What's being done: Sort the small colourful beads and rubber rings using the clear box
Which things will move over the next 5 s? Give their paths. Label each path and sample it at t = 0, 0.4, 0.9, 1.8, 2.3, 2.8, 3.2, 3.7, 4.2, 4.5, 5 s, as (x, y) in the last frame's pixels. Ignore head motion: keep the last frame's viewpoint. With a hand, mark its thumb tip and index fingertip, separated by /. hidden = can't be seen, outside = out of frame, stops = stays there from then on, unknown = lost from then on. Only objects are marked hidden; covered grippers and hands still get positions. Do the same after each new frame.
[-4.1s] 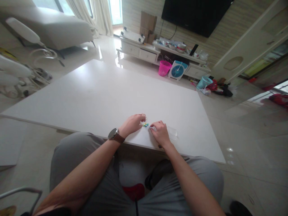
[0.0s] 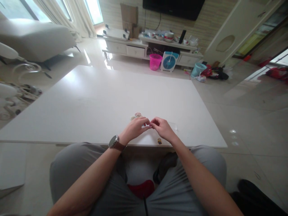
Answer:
left hand: (151, 127)/(149, 127) (148, 125)/(148, 126) (147, 125)/(147, 126) (140, 126)/(144, 124) (146, 126)/(148, 124) (143, 125)/(146, 122) (147, 124)/(148, 123) (152, 126)/(152, 126) (146, 119)/(148, 119) stops
right hand: (150, 124)/(150, 125) (155, 122)/(154, 123) (152, 127)/(150, 127) (154, 125)/(151, 122) (166, 125)/(163, 126) (163, 125)/(162, 126) (157, 122)/(157, 123) (150, 124)/(152, 126) (156, 122)/(155, 124) stops

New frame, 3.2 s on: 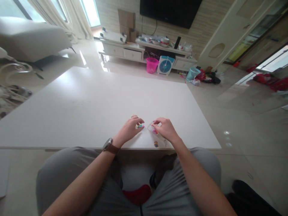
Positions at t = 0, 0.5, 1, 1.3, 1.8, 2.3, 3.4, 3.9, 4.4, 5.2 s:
left hand: (143, 127)/(144, 125) (148, 128)/(148, 129) (142, 121)/(144, 121) (141, 122)/(143, 123) (142, 122)/(144, 123) (143, 128)/(147, 124) (133, 128)/(140, 125) (135, 125)/(142, 124) (135, 126)/(142, 123) (138, 127)/(143, 126)
right hand: (153, 124)/(153, 126) (146, 127)/(148, 129) (152, 125)/(151, 127) (153, 125)/(152, 127) (153, 126)/(152, 127) (161, 124)/(160, 126) (158, 133)/(157, 133) (158, 133)/(156, 132) (157, 130)/(156, 130) (158, 130)/(157, 132)

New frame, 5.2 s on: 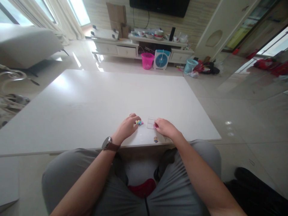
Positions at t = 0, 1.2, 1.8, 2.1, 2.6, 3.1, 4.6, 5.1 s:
small purple bead: (155, 125) (149, 125) (140, 128) (136, 128) (136, 130) (135, 130) hidden hidden
small pink bead: hidden hidden hidden hidden hidden (156, 125) (139, 130) (139, 131)
left hand: (136, 125)/(141, 123) (148, 128)/(147, 125) (135, 130)/(136, 132) (134, 130)/(137, 131) (134, 129)/(136, 127) (132, 132)/(136, 131) (136, 133)/(138, 133) (139, 132)/(141, 132)
right hand: (157, 126)/(156, 128) (150, 127)/(148, 127) (156, 122)/(154, 120) (160, 123)/(158, 124) (157, 124)/(157, 126) (157, 122)/(158, 124) (141, 132)/(139, 131) (155, 120)/(154, 120)

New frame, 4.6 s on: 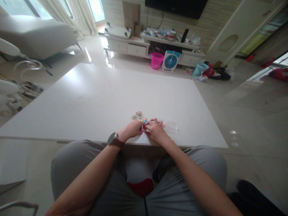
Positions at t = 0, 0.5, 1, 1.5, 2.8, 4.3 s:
small magenta bead: hidden hidden hidden (162, 126) (153, 130) (144, 131)
right hand: (146, 131)/(145, 130) (161, 121)/(160, 121) (164, 125)/(163, 128) (163, 126)/(162, 128) (154, 128)/(154, 129) (148, 134)/(148, 135)

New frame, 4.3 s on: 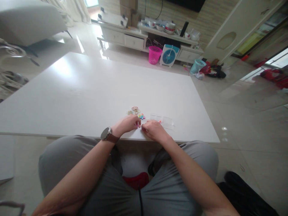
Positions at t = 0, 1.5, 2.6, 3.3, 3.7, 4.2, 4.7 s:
small pink bead: hidden (160, 121) (145, 125) (142, 126) (138, 124) (141, 123) (141, 123)
left hand: (137, 126)/(139, 127) (138, 123)/(139, 125) (137, 122)/(139, 123) (131, 123)/(136, 120) (135, 125)/(134, 124) (137, 127)/(138, 122) (137, 124)/(138, 120)
right hand: (144, 129)/(144, 131) (160, 123)/(159, 123) (146, 127)/(145, 128) (142, 127)/(144, 127) (140, 127)/(141, 129) (161, 115)/(159, 115) (159, 115)/(158, 117)

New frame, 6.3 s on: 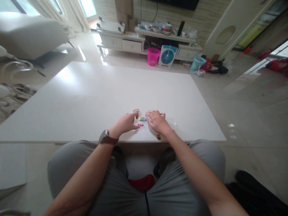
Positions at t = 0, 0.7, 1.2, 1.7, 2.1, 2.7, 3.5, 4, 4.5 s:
left hand: (141, 126)/(138, 121) (139, 127)/(138, 121) (136, 127)/(138, 122) (137, 128)/(138, 122) (136, 128)/(138, 123) stops
right hand: (149, 120)/(146, 114) (149, 119)/(148, 118) (146, 126)/(145, 126) (143, 128)/(143, 130) (144, 128)/(143, 131) (145, 128)/(146, 131) (146, 122)/(146, 121) (147, 121)/(147, 121) (145, 130)/(146, 130)

